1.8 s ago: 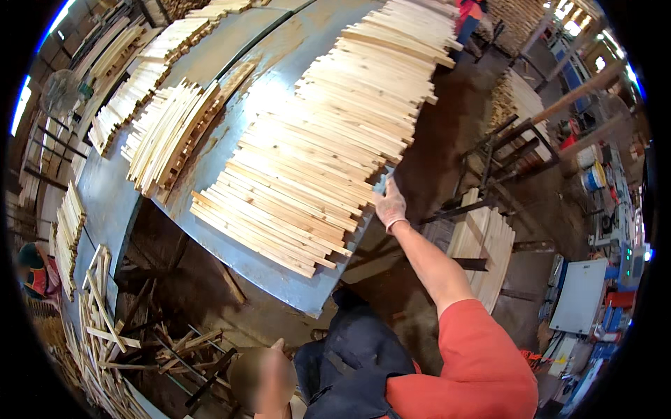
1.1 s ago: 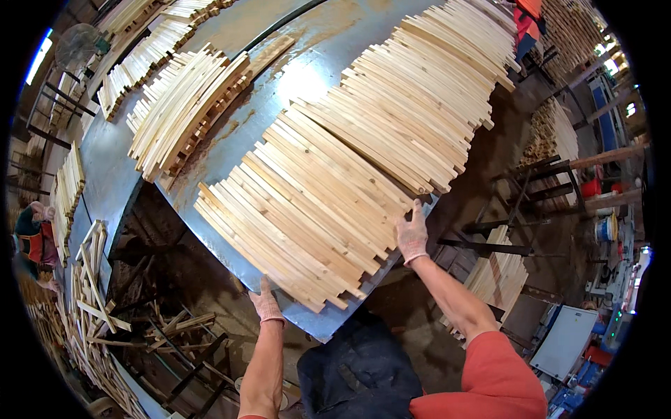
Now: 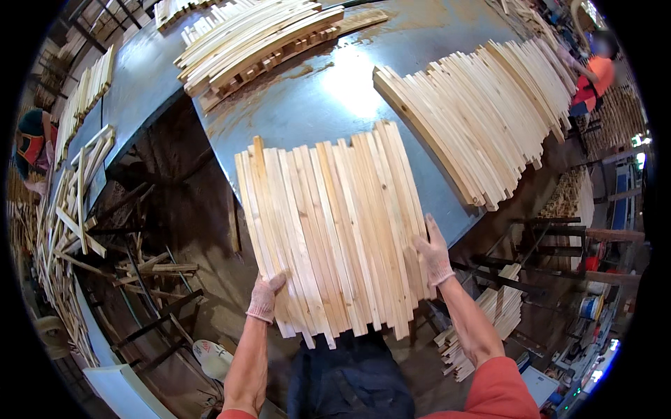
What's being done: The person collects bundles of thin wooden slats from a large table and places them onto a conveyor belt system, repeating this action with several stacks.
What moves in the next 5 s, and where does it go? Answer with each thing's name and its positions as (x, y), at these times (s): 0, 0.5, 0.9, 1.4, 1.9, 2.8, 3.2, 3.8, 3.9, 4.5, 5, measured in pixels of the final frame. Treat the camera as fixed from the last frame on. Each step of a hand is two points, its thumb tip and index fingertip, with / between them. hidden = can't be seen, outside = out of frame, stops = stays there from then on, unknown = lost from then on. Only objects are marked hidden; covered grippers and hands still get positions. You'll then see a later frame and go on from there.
wide bundle of wooden slats: (333, 230) (346, 264) (300, 263) (148, 362) outside outside stops
single wooden slat: hidden hidden hidden hidden hidden hidden hidden (140, 400) (140, 400) outside hidden
left hand: (283, 274)/(280, 261) (296, 307)/(296, 296) (270, 336)/(261, 316) outside outside outside outside outside outside outside outside
right hand: (414, 236)/(427, 216) (418, 262)/(417, 254) (406, 242)/(403, 227) (135, 356)/(132, 338) (146, 409)/(143, 399) outside/(134, 402) outside/(136, 407) (118, 410)/(113, 403) (119, 411)/(115, 406) unknown

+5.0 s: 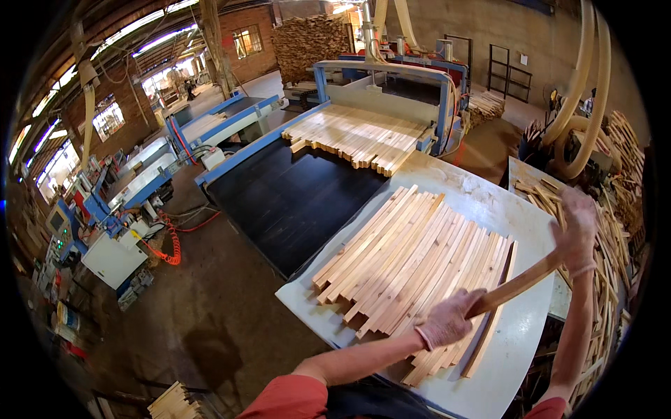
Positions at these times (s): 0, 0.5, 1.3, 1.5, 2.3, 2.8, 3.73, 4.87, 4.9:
wide bundle of wooden slats: (425, 278) (425, 278) (420, 286) (425, 283) (435, 282) (435, 279) (304, 206) hidden hidden
small bundle of wooden slats: (364, 239) (364, 239) (366, 233) (369, 233) (371, 236) (378, 237) (267, 174) hidden hidden
left hand: (470, 318)/(482, 290) (431, 292)/(429, 258) (351, 255)/(337, 240) (358, 256)/(342, 242) (362, 254)/(346, 240) (365, 260)/(351, 242) (265, 188)/(260, 177) (356, 368)/(366, 369) (360, 381)/(369, 382)
right hand: (559, 216)/(564, 193) (526, 315)/(525, 319) (490, 307)/(490, 311) (493, 305)/(490, 313) (495, 304)/(491, 312) (498, 296)/(496, 311) (327, 217)/(336, 232) (331, 418)/(343, 416) outside

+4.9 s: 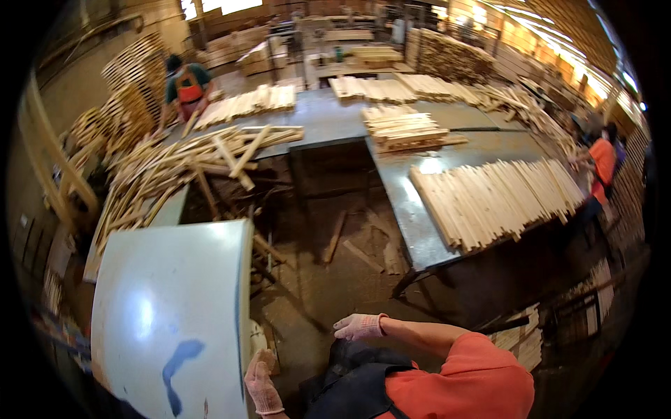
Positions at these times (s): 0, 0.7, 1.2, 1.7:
left hand: (263, 362)/(265, 354) (330, 252)/(329, 256) (376, 227)/(374, 230) (422, 235)/(413, 226)
right hand: (336, 337)/(334, 330) (413, 307)/(417, 312) (492, 246)/(505, 249) (508, 247)/(515, 249)

